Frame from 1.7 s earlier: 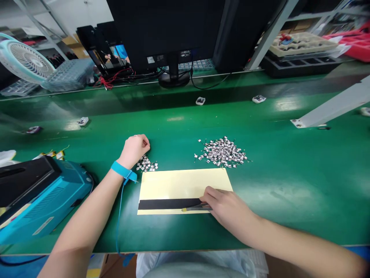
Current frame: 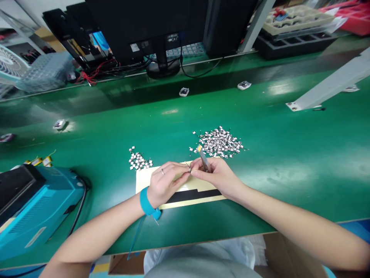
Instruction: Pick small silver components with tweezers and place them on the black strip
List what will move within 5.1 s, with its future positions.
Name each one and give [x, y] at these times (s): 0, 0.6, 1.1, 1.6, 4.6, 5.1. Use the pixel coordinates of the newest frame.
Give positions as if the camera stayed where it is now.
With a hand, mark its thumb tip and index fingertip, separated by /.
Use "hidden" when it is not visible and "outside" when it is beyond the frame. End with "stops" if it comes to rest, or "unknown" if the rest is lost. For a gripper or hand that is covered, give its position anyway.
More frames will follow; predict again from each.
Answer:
metal tweezers with yellow end: [204, 159] [204, 158] [205, 154] [201, 157] [197, 149] [190, 154]
left hand: [189, 175]/[190, 172] [189, 175]/[190, 172] [191, 176]/[189, 172] [193, 177]/[191, 173] [178, 164]/[178, 154] [178, 166]/[179, 163]
right hand: [191, 173]/[194, 175] [190, 175]/[196, 176] [193, 171]/[195, 170] [193, 179]/[193, 170] [183, 155]/[184, 159] [179, 166]/[184, 169]

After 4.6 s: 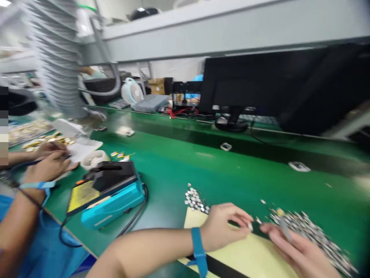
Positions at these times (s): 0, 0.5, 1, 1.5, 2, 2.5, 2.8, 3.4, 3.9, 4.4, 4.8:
metal tweezers with yellow end: [286, 230] [281, 234] [285, 241] [299, 240] outside outside [284, 245] [289, 239] [287, 241] [293, 243] [322, 240]
small silver component: [251, 226] [260, 237] [260, 235] hidden hidden hidden hidden hidden hidden hidden hidden
small silver component: hidden hidden hidden hidden hidden [247, 220] [254, 232] [264, 241] [264, 244] [266, 246] hidden
left hand: [251, 232]/[254, 220] [252, 236]/[260, 234] [257, 238]/[261, 235] [197, 184]/[205, 184] [193, 178]/[195, 180] [251, 223]/[247, 219] [261, 239]/[253, 231] [262, 246]/[259, 237] [259, 250]/[259, 238] [260, 252]/[262, 240] [210, 191]/[220, 187]
right hand: [262, 226]/[256, 229] [266, 240]/[267, 247] [263, 239]/[271, 249] [285, 249]/[289, 256] outside outside [273, 257]/[273, 266] [274, 245]/[267, 252] [272, 248]/[269, 256] [272, 250]/[271, 259] [300, 243]/[299, 243]

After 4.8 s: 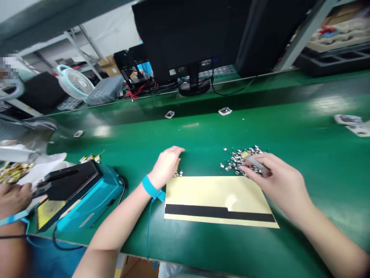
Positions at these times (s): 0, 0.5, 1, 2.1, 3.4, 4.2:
metal tweezers with yellow end: [256, 163] [219, 214] [232, 186] [232, 168] [216, 216] [237, 180]
small silver component: hidden [184, 158] [212, 177] [215, 185] hidden hidden
small silver component: hidden hidden hidden hidden [195, 163] [217, 187]
left hand: [179, 160]/[186, 153] [182, 160]/[185, 160] [214, 180]/[215, 176] [216, 191]/[217, 181] [196, 163]/[197, 162] [215, 191]/[222, 179]
right hand: [242, 172]/[244, 172] [238, 215]/[230, 214] [225, 193]/[230, 198] [216, 184]/[226, 188] [241, 216]/[232, 216] [220, 190]/[222, 196]

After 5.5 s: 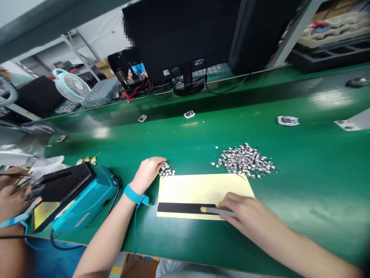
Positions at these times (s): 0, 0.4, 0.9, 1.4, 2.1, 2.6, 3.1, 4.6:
metal tweezers with yellow end: [219, 212] [208, 215] [207, 218] [225, 175] [232, 179] [264, 171] [255, 175] hidden
circuit board in white casing: [142, 118] [142, 118] [142, 118] [142, 118] [142, 118] [131, 119] [134, 111] hidden
left hand: [161, 165]/[167, 162] [171, 163]/[171, 157] [211, 186]/[214, 182] [209, 189]/[209, 182] [211, 195]/[212, 184] [137, 122]/[133, 116] [139, 109]/[135, 107] [226, 161]/[220, 174]
right hand: [229, 212]/[219, 210] [235, 215]/[221, 214] [227, 214]/[214, 210] [213, 185]/[213, 191] [214, 184]/[223, 190] [243, 166]/[252, 188] [254, 179]/[246, 187] unknown

